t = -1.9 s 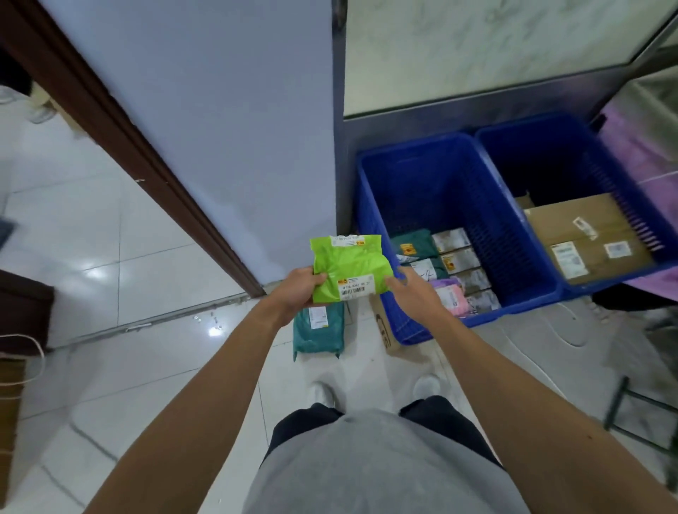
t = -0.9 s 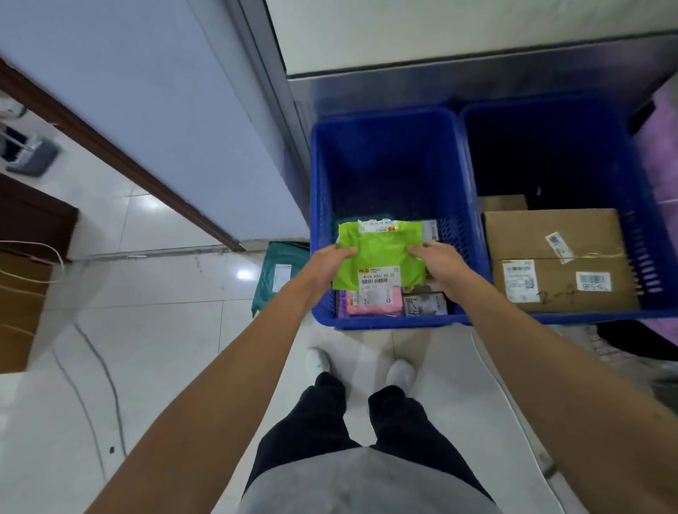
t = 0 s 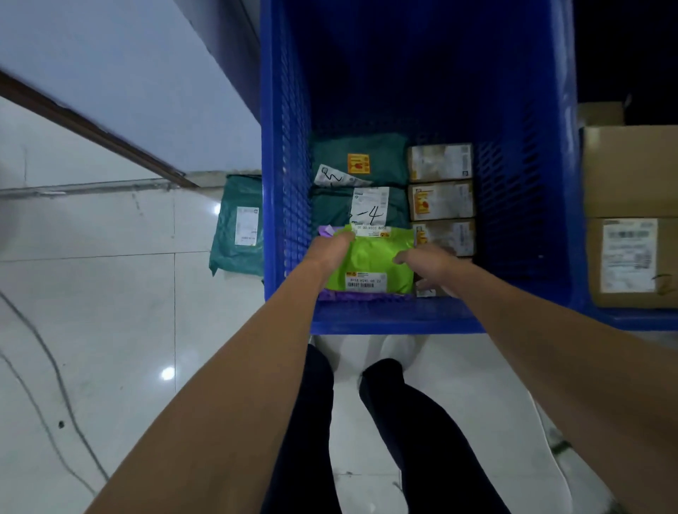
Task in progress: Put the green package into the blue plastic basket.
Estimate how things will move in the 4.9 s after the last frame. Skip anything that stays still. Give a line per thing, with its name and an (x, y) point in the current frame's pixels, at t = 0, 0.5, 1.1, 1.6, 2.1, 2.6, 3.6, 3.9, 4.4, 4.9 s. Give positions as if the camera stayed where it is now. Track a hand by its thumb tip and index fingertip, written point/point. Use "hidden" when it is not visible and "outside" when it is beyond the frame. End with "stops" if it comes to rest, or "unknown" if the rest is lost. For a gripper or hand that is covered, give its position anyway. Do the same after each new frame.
lime green mailer bag: (373, 260) (372, 268) (360, 269) stops
large teal plastic-wrapped parcel: (242, 226) (242, 226) (242, 226) (242, 226) (242, 226) (242, 226) (236, 231) (226, 236) (151, 221) outside
left hand: (353, 234)/(340, 240) (348, 252)/(341, 259) (346, 251)/(339, 257) (267, 219)/(288, 231) (68, 247)/(94, 249) (176, 252)/(183, 248) (216, 238)/(221, 233) (202, 241)/(206, 234) (115, 225)/(126, 215) outside
right hand: (397, 259)/(411, 255) (396, 266)/(404, 271) (420, 240)/(441, 240) (283, 201)/(281, 227) (139, 236)/(156, 253) (237, 238)/(241, 243) (255, 229)/(262, 234) (253, 238)/(253, 241) (195, 230)/(202, 237) outside/(23, 158)

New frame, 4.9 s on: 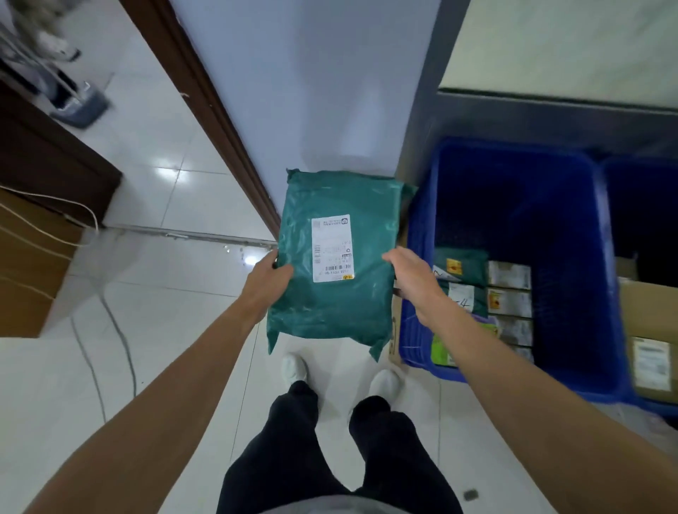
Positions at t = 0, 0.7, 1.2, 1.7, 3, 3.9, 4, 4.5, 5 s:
large teal plastic-wrapped parcel: (335, 256) (458, 255) outside outside outside (654, 244) (661, 244) (666, 219) (666, 219)
left hand: (292, 270)/(296, 255) (395, 227)/(407, 221) (631, 242)/(635, 227) outside outside (631, 245)/(639, 210) (635, 250)/(641, 216) outside outside
right hand: (383, 255)/(376, 262) (529, 305)/(518, 283) outside outside outside outside/(646, 263) outside/(649, 266) outside outside

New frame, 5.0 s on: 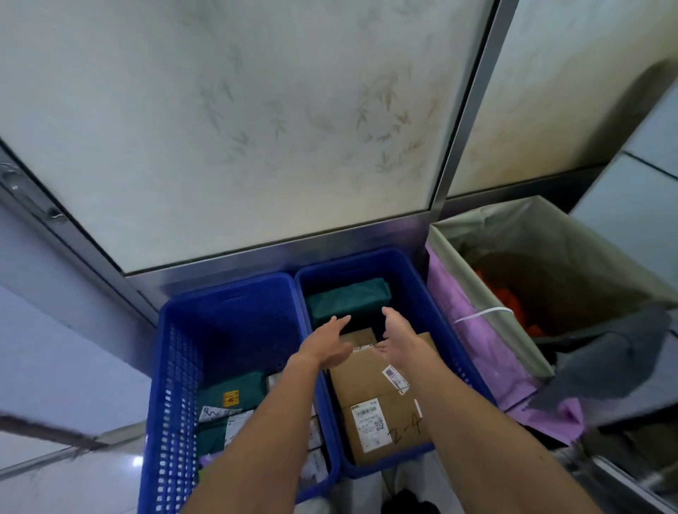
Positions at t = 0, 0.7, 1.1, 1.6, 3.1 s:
left hand: (350, 345)/(349, 313) (342, 341)/(343, 310) (351, 322)/(346, 301) (338, 310)/(323, 305) (334, 320)/(312, 327)
right hand: (380, 309)/(387, 326) (377, 306)/(382, 319) (376, 292)/(390, 305) (382, 294)/(387, 288) (381, 306)/(388, 308)

